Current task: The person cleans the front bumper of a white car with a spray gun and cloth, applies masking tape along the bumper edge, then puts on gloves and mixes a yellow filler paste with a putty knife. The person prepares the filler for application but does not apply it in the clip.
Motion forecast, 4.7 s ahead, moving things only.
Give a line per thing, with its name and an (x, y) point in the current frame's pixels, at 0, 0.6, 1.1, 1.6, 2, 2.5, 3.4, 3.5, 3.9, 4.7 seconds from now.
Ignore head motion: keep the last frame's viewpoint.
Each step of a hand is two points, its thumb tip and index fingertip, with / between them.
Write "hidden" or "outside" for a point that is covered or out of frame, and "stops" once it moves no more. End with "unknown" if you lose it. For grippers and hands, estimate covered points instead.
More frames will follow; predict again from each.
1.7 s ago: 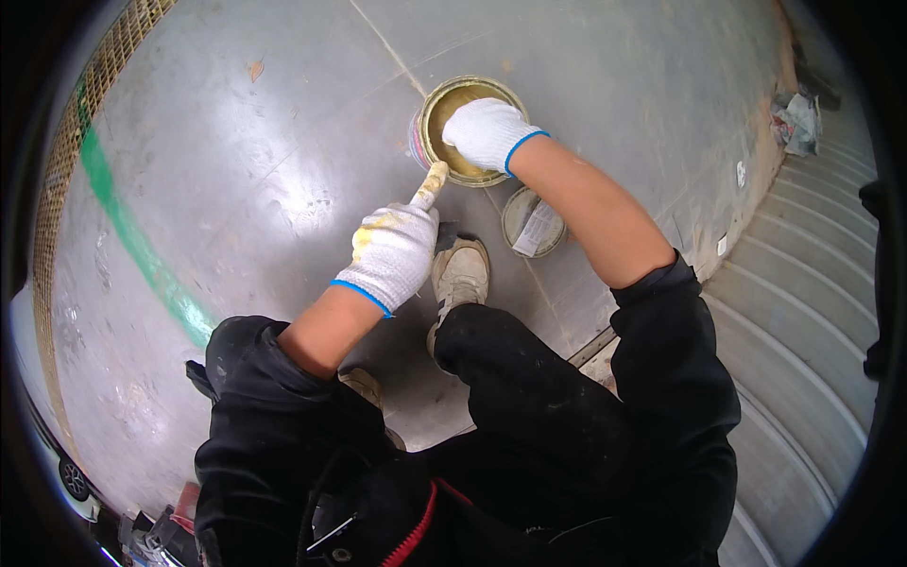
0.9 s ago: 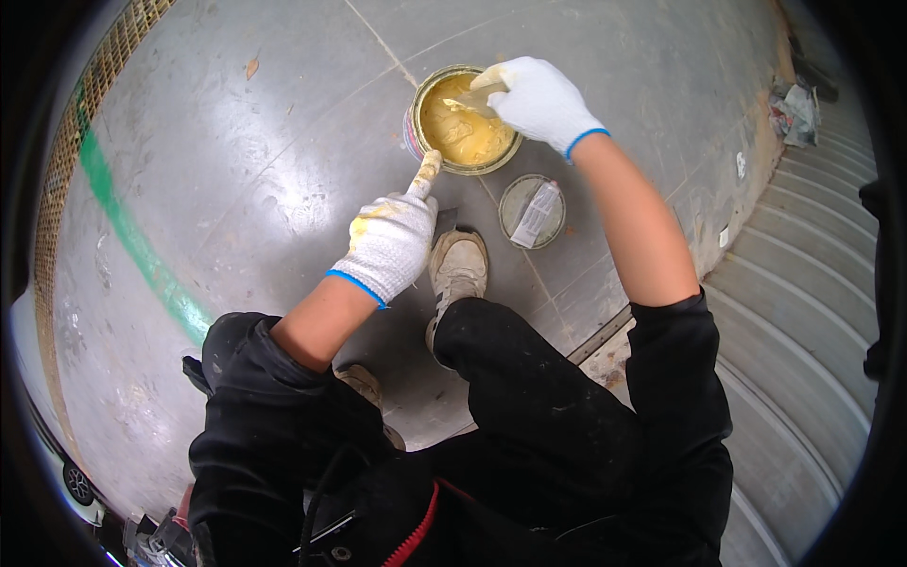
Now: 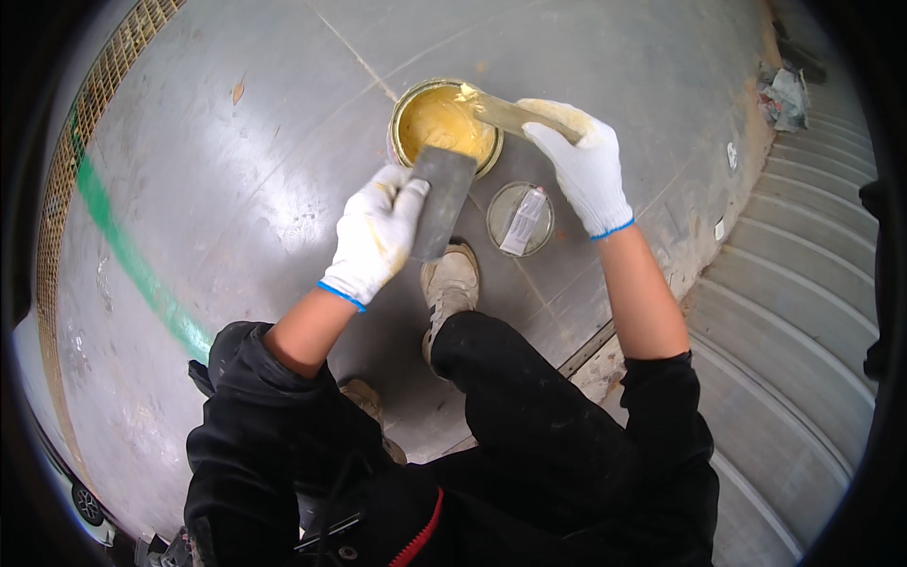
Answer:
wide grey steel scraper plate: (437, 203) (394, 109) (351, 78) (392, 107) (360, 104) (300, 111) (329, 120) (334, 120) (365, 115) (389, 105)
yellow-stained putty knife: (516, 116) (486, 105) (476, 121) (462, 106) (463, 103) (451, 131) (458, 129) (467, 119) (445, 111) (470, 88)
left hand: (418, 182)/(418, 186) (367, 120)/(371, 98) (360, 103)/(338, 68) (370, 118)/(372, 89) (350, 112)/(346, 111) (289, 112)/(290, 111) (310, 126)/(316, 116) (316, 125)/(323, 115) (343, 120)/(347, 103) (364, 119)/(363, 103)
right hand: (533, 126)/(525, 105) (530, 150)/(505, 137) (508, 133)/(499, 96) (512, 151)/(493, 134) (509, 154)/(480, 130) (479, 139)/(459, 130) (487, 136)/(468, 132) (504, 129)/(483, 115) (497, 136)/(477, 122) (508, 130)/(497, 99)

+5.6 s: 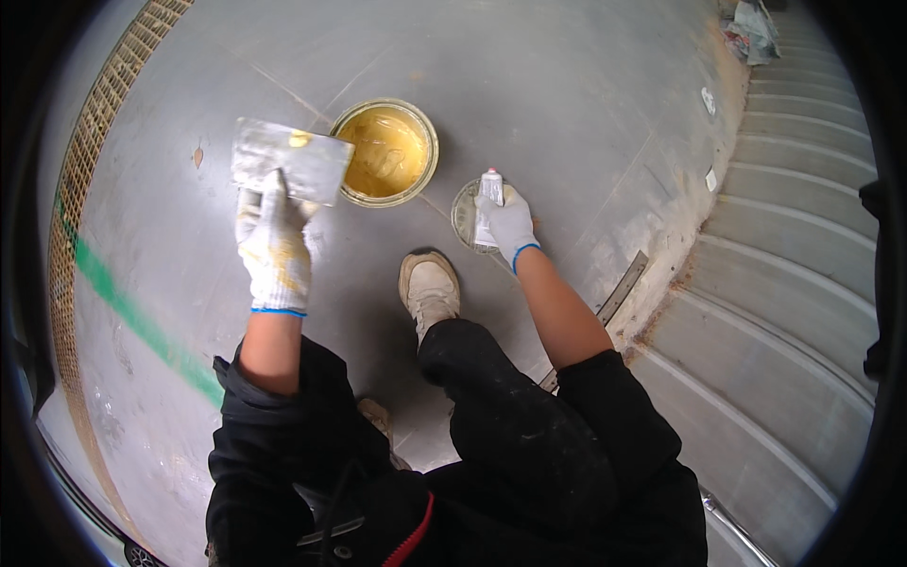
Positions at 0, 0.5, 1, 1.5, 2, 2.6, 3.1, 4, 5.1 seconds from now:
wide grey steel scraper plate: (291, 162) (317, 165) (360, 190) (366, 192) (367, 194) (370, 194) (371, 196) (375, 193) (384, 179)
yellow-stained putty knife: hidden hidden (331, 156) (336, 159) (338, 159) (341, 161) (342, 162) (349, 164) (362, 185)
white hardener tube with red tip: (489, 210) (456, 223) (437, 206) (436, 202) (435, 203) (438, 204) (436, 206) (444, 224) (451, 250)
left hand: (275, 178)/(277, 162) (306, 180)/(305, 169) (355, 204)/(356, 190) (362, 209)/(361, 190) (363, 209)/(363, 191) (366, 210)/(365, 188) stops
right hand: (480, 197)/(488, 188) (436, 172)/(442, 204) (409, 213)/(426, 220) (409, 209)/(424, 215) (410, 207)/(425, 217) (410, 209)/(428, 219) (410, 210)/(424, 218) (413, 211)/(425, 223) (419, 208)/(415, 220)

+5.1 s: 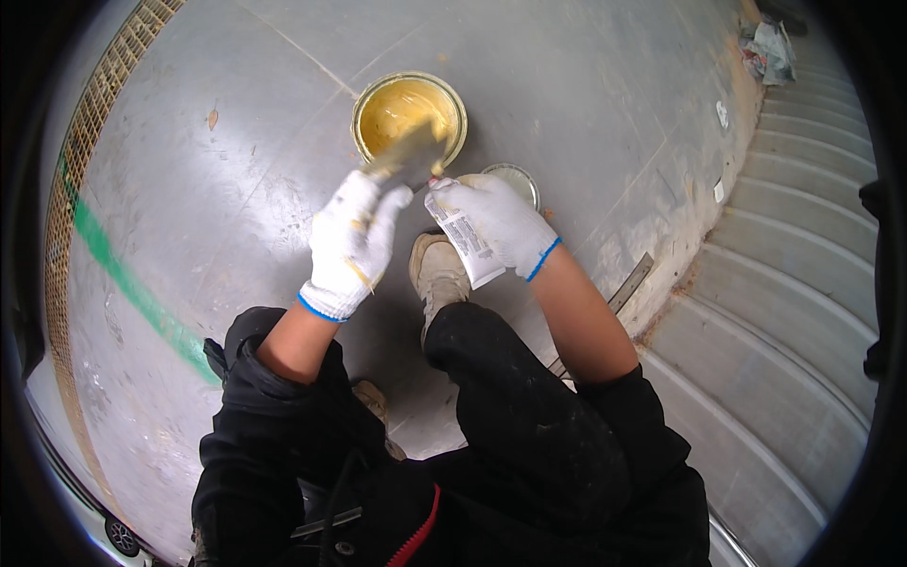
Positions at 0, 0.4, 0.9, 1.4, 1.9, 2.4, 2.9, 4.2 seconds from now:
wide grey steel scraper plate: (408, 156) (368, 147) (348, 144) (332, 153) (333, 151) (389, 292) hidden hidden
yellow-stained putty knife: (385, 160) hidden hidden hidden hidden (487, 198) hidden hidden
white hardener tube with red tip: (465, 235) (498, 197) (524, 184) (475, 120) (455, 111) hidden hidden hidden
round metal can lid: (509, 191) (509, 191) (528, 186) (492, 126) (460, 116) hidden hidden hidden
left hand: (392, 186)/(388, 166) (340, 160)/(347, 144) (319, 161)/(328, 144) (301, 187)/(306, 163) (305, 181)/(311, 159) (315, 344)/(319, 249) unknown
right hand: (440, 189)/(433, 201) (502, 175)/(509, 174) (486, 205)/(545, 156) (455, 160)/(494, 75) (438, 154)/(474, 61) (500, 119)/(461, 103) unknown

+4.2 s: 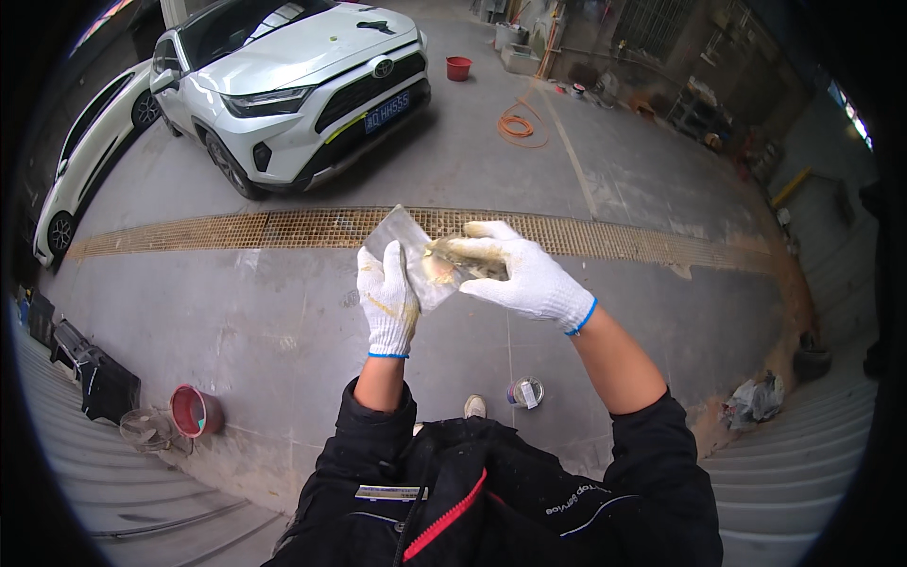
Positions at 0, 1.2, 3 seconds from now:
wide grey steel scraper plate: (412, 258) (434, 220) (434, 227)
yellow-stained putty knife: (475, 259) (495, 224) (491, 228)
left hand: (391, 243)/(389, 231) (423, 206)/(416, 194) (406, 216)/(407, 205)
right hand: (466, 299)/(453, 256) (495, 258)/(491, 221) (498, 254)/(489, 218)

